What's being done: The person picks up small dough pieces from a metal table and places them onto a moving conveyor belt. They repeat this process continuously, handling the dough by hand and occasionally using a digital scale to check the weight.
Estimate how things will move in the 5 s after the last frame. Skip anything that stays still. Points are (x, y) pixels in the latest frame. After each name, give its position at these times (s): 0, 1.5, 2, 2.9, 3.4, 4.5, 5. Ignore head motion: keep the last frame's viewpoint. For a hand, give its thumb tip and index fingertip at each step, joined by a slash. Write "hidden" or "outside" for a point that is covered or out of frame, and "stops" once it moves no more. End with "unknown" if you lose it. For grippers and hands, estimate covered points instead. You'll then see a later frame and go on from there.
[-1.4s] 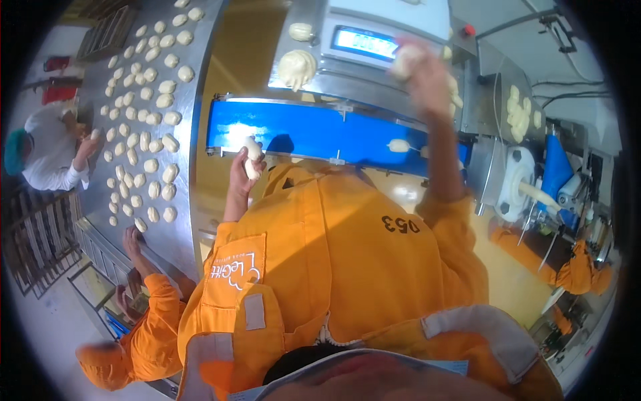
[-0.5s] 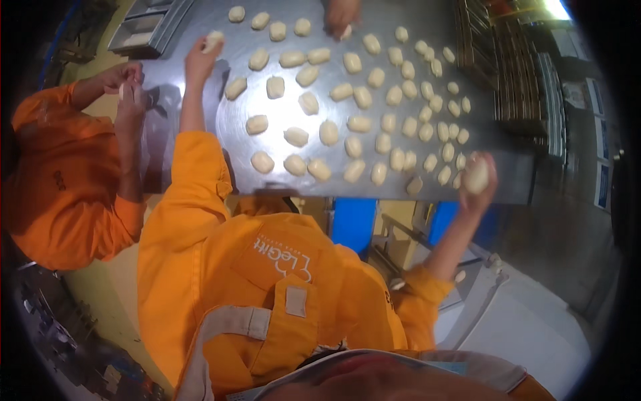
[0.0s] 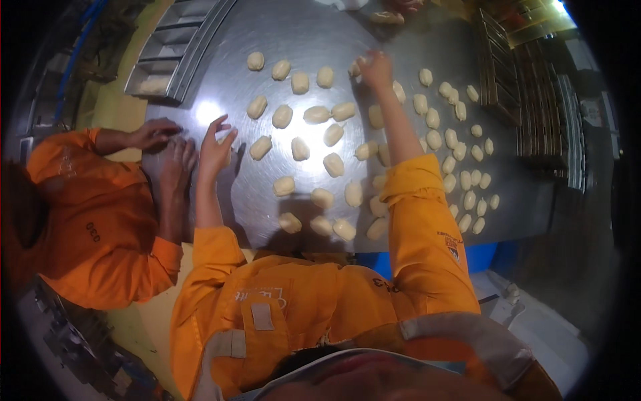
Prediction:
pale dough pieces: hidden (367, 344) (371, 332) (367, 341) (367, 300) (269, 171) (185, 153)
pale dough pieces: hidden (356, 365) (357, 349) (373, 369) (384, 382) (453, 149) (389, 48)
left hand: (236, 132)/(226, 118) (383, 337)/(386, 339) (365, 322)/(369, 323) (362, 334)/(367, 330) (371, 285)/(371, 280) (282, 173)/(271, 157) (278, 148)/(263, 117)
right hand: (359, 58)/(369, 51) (369, 320)/(371, 315) (350, 348)/(361, 349) (442, 381)/(451, 387) (389, 383)/(393, 375) (447, 157)/(453, 145) (385, 53)/(391, 38)

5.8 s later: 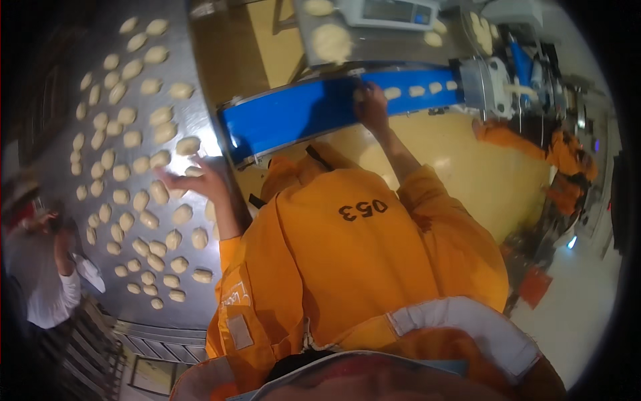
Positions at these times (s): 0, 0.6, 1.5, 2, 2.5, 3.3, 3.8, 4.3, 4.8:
pale dough pieces: (393, 93) (393, 93) (389, 93) (319, 143) (302, 131) (213, 319) (189, 302) hidden hidden
pale dough pieces: (361, 95) (417, 99) (460, 49) (441, 42) outside (199, 199) (208, 267) hidden hidden
oval dough piece: hidden hidden hidden outside outside (200, 205) hidden hidden hidden
left hand: (194, 159)/(162, 169) (370, 106)/(378, 92) (386, 97)/(377, 91) (303, 137)/(300, 132) (280, 127)/(281, 123) (207, 310)/(207, 306) (193, 294)/(189, 301) (152, 284)/(152, 309) (327, 116)/(335, 99)
right hand: (361, 98)/(356, 83) (414, 97)/(412, 89) (460, 53)/(462, 44) (435, 43)/(435, 34) outside (215, 205)/(194, 201) (222, 265)/(207, 274) (237, 175)/(229, 176) (366, 92)/(362, 86)

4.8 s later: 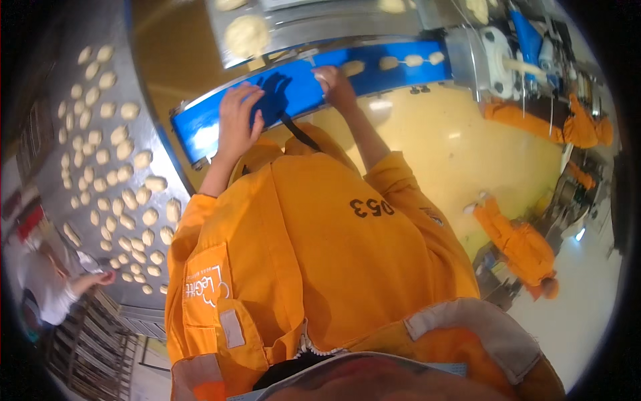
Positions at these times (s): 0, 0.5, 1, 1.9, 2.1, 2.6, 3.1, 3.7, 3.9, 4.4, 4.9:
pale dough pieces: (353, 68) (348, 66) (365, 67) (263, 110) (270, 106) (215, 179) (184, 284) (131, 287) (110, 259) hidden hidden
pale dough pieces: hidden (427, 63) (421, 63) (395, 104) (404, 72) (375, 64) (98, 209) (105, 250) hidden hidden hidden
left hand: (261, 113)/(262, 96) (348, 68)/(349, 57) (365, 74)/(363, 59) (257, 108)/(261, 101) (265, 105)/(263, 98) (209, 183)/(202, 172) (183, 279)/(182, 286) (126, 281)/(125, 288) (110, 253)/(105, 263) (136, 158)/(112, 158) outside
right hand: (322, 75)/(318, 67) (427, 60)/(428, 47) (428, 54)/(422, 48) (391, 90)/(381, 83) (399, 74)/(395, 56) (368, 60)/(364, 60) (97, 208)/(101, 207) (103, 250)/(90, 254) (160, 217)/(149, 220) (347, 100)/(334, 86) (401, 71)/(398, 63)

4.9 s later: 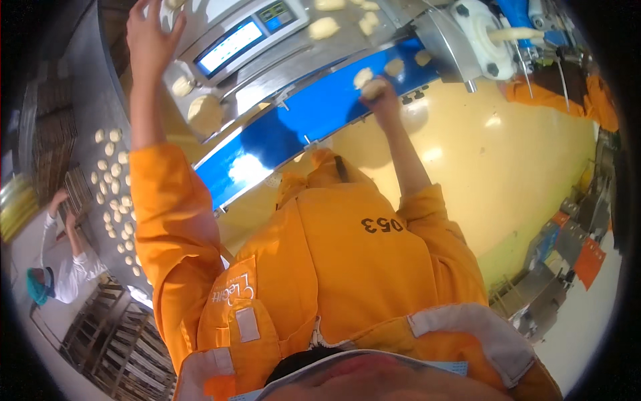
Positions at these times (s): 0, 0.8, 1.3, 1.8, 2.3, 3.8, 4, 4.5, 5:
pale dough pieces: (363, 77) (339, 91) (336, 93) (278, 152) (243, 211) (143, 283) (133, 278) hidden hidden
pale dough pieces: (374, 89) (403, 68) outside (351, 62) outside hidden hidden hidden hidden
oval dough piece: hidden (409, 59) outside outside outside hidden hidden hidden hidden
left hand: (179, 12)/outside (348, 97)/(340, 89) (332, 100)/(324, 93) (266, 154)/(270, 147) (232, 232)/(230, 223) (141, 289)/(141, 294) (137, 283)/(139, 291) (194, 214)/(172, 209) (331, 105)/(335, 87)
right hand: (379, 87)/(374, 78) (405, 64)/(403, 59) outside (340, 59)/(334, 42) outside (138, 269)/(129, 270) (174, 241)/(168, 244) (301, 122)/(287, 111) (400, 97)/(390, 90)

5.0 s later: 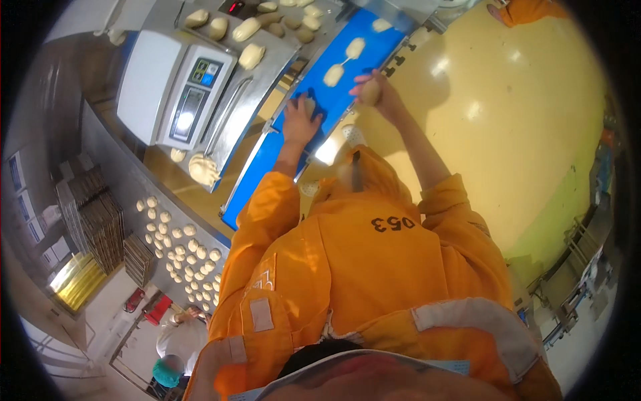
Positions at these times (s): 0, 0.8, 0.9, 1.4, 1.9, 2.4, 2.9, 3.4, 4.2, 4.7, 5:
pale dough pieces: (307, 105) (318, 94) (311, 110) (255, 212) (253, 217) (263, 237) (251, 231) (255, 278) (287, 355) (296, 337) hidden
pale dough pieces: (370, 92) (364, 81) (326, 54) (202, 83) (181, 137) (142, 72) (235, 67) (131, 97) (280, 326) hidden hidden
oval dough piece: hidden (363, 73) (323, 43) (138, 86) (138, 86) (138, 86) hidden hidden hidden hidden hidden
left hand: (314, 114)/(308, 97) (325, 103)/(316, 94) (316, 115)/(315, 109) (261, 213)/(257, 203) (254, 216)/(253, 206) (266, 234)/(266, 228) (253, 231)/(255, 222) (258, 271)/(255, 261) (287, 347)/(292, 348) (294, 332)/(298, 341) (251, 320)/(254, 334)
right hand: (372, 77)/(361, 73) (369, 68)/(361, 67) (325, 45)/(320, 35) (212, 91)/(181, 75) (191, 148)/(167, 136) (145, 66)/(138, 65) (230, 69)/(219, 58) (137, 106)/(121, 94) (284, 326)/(278, 329) (258, 308)/(254, 315) (266, 212)/(252, 212)

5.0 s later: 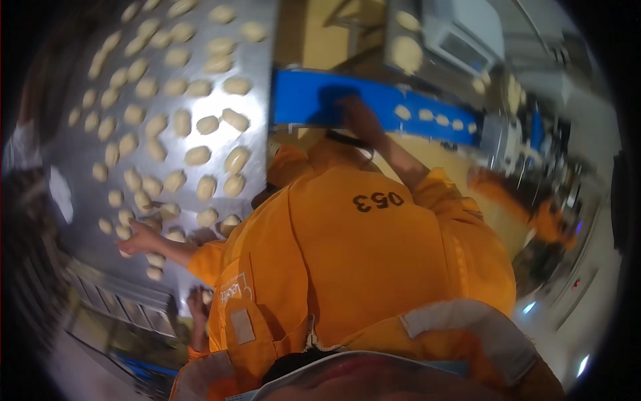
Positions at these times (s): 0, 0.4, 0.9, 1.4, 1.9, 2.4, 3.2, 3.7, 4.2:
pale dough pieces: hidden (415, 109) (404, 99) (406, 111) (374, 111) (336, 131) (191, 221) (159, 244) (66, 219)
pale dough pieces: hidden (457, 119) (449, 119) (475, 131) (478, 73) (493, 87) outside (69, 161) hidden
left hand: (130, 215)/(116, 240) (327, 56)/(328, 41) (397, 108)/(403, 102) (402, 117)/(405, 103) (375, 110)/(364, 104) (329, 126)/(324, 123) (191, 217)/(186, 209) (159, 237)/(157, 235) (66, 209)/(68, 214)
right hand: (343, 116)/(337, 101) (388, 109)/(390, 100) (443, 120)/(446, 112) (477, 131)/(472, 125) (464, 69)/(470, 55) (481, 85)/(478, 70) outside (67, 170)/(55, 162) (117, 168)/(105, 166)

